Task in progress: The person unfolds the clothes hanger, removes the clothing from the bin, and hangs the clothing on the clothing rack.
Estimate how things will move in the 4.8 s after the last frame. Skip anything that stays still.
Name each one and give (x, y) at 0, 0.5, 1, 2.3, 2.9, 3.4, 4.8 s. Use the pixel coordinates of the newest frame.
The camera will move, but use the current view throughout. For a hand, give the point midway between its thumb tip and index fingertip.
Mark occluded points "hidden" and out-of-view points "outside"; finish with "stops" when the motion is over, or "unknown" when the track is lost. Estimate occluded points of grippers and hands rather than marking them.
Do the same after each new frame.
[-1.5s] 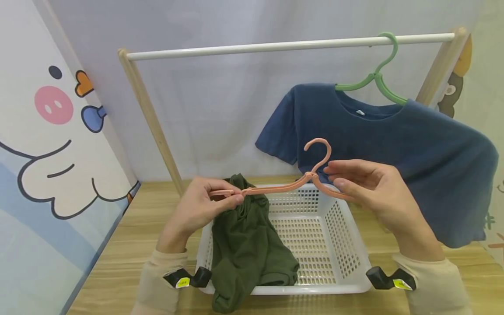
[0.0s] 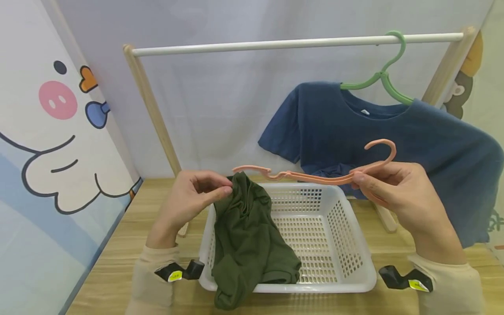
left hand: (229, 187) (218, 190) (220, 199) (238, 178) (231, 186) (227, 208) (235, 192)

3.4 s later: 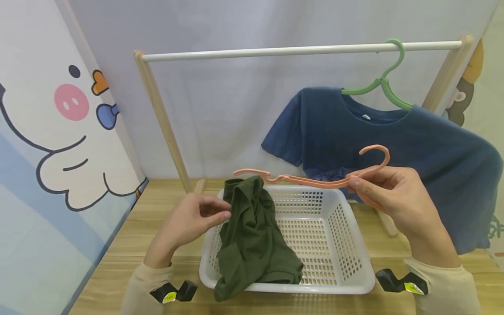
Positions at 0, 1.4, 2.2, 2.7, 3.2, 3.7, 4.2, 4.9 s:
pink folding clothes hanger: (348, 179) (342, 182) (349, 178) (349, 179) (346, 179) (344, 179) (333, 174) (250, 162)
olive green sleeveless shirt: (252, 240) (252, 239) (256, 243) (257, 242) (256, 239) (249, 233) (243, 232) (239, 233)
left hand: (229, 208) (237, 193) (251, 202) (238, 235) (240, 243) (218, 197) (212, 201) (206, 199)
right hand: (341, 180) (335, 182) (342, 179) (342, 179) (339, 180) (337, 180) (326, 174) (245, 165)

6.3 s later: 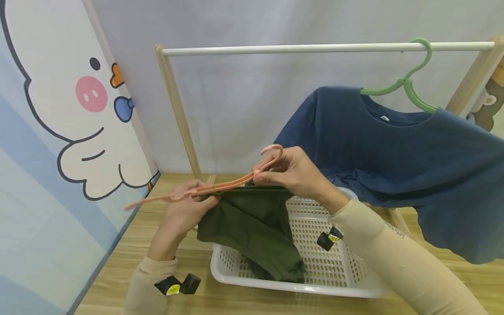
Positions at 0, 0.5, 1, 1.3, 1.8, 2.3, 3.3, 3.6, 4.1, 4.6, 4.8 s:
pink folding clothes hanger: (255, 173) (282, 157) (292, 153) (287, 163) (293, 174) (300, 165) (346, 172) (350, 179) (347, 183) (338, 192) (328, 197)
olive green sleeveless shirt: (254, 227) (271, 225) (283, 232) (272, 230) (271, 226) (271, 224) (281, 219) (282, 220) (281, 220) (284, 229) (284, 233)
left hand: (218, 193) (243, 200) (244, 195) (230, 183) (221, 178) (223, 180) (229, 183) (226, 182) (224, 181) (234, 186) (240, 190)
right hand: (252, 176) (278, 162) (284, 159) (281, 168) (287, 177) (293, 168) (335, 174) (341, 181) (340, 184) (329, 194) (319, 198)

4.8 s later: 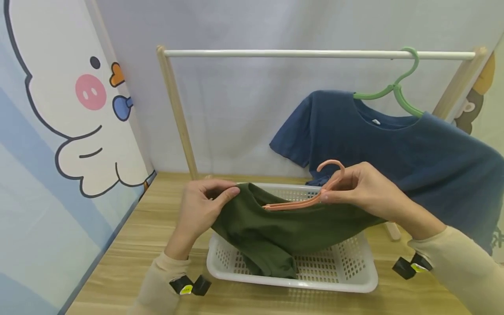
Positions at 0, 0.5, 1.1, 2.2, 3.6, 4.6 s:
pink folding clothes hanger: (322, 195) (290, 195) (293, 195) (284, 181) (304, 162) (333, 105)
olive green sleeveless shirt: (280, 230) (277, 240) (280, 241) (277, 233) (281, 220) (298, 193)
left hand: (237, 188) (246, 193) (248, 205) (240, 201) (225, 187) (240, 198)
right hand: (313, 196) (284, 197) (289, 195) (330, 191) (357, 198) (388, 160)

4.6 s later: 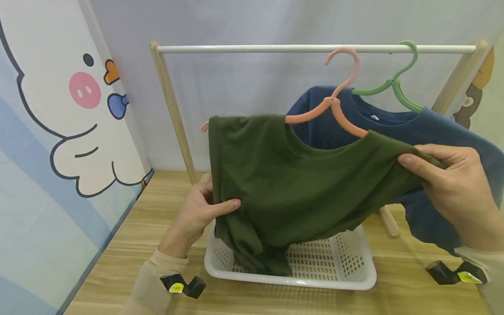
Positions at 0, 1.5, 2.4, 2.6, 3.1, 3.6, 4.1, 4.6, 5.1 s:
pink folding clothes hanger: (332, 101) (355, 69) (342, 82) stops
olive green sleeveless shirt: (296, 190) (328, 182) (321, 182) stops
left hand: (238, 196) (223, 207) stops
right hand: (387, 157) (400, 123) (407, 122) (411, 110) (324, 139) (291, 176) (279, 200) (276, 212) (276, 215)

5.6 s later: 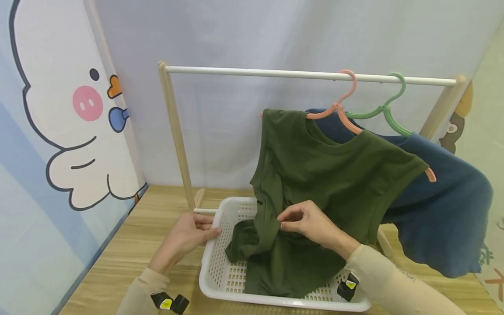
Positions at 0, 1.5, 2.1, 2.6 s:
olive green sleeveless shirt: (317, 197) (319, 165) stops
right hand: (274, 220) (283, 155) (307, 178) (333, 186)

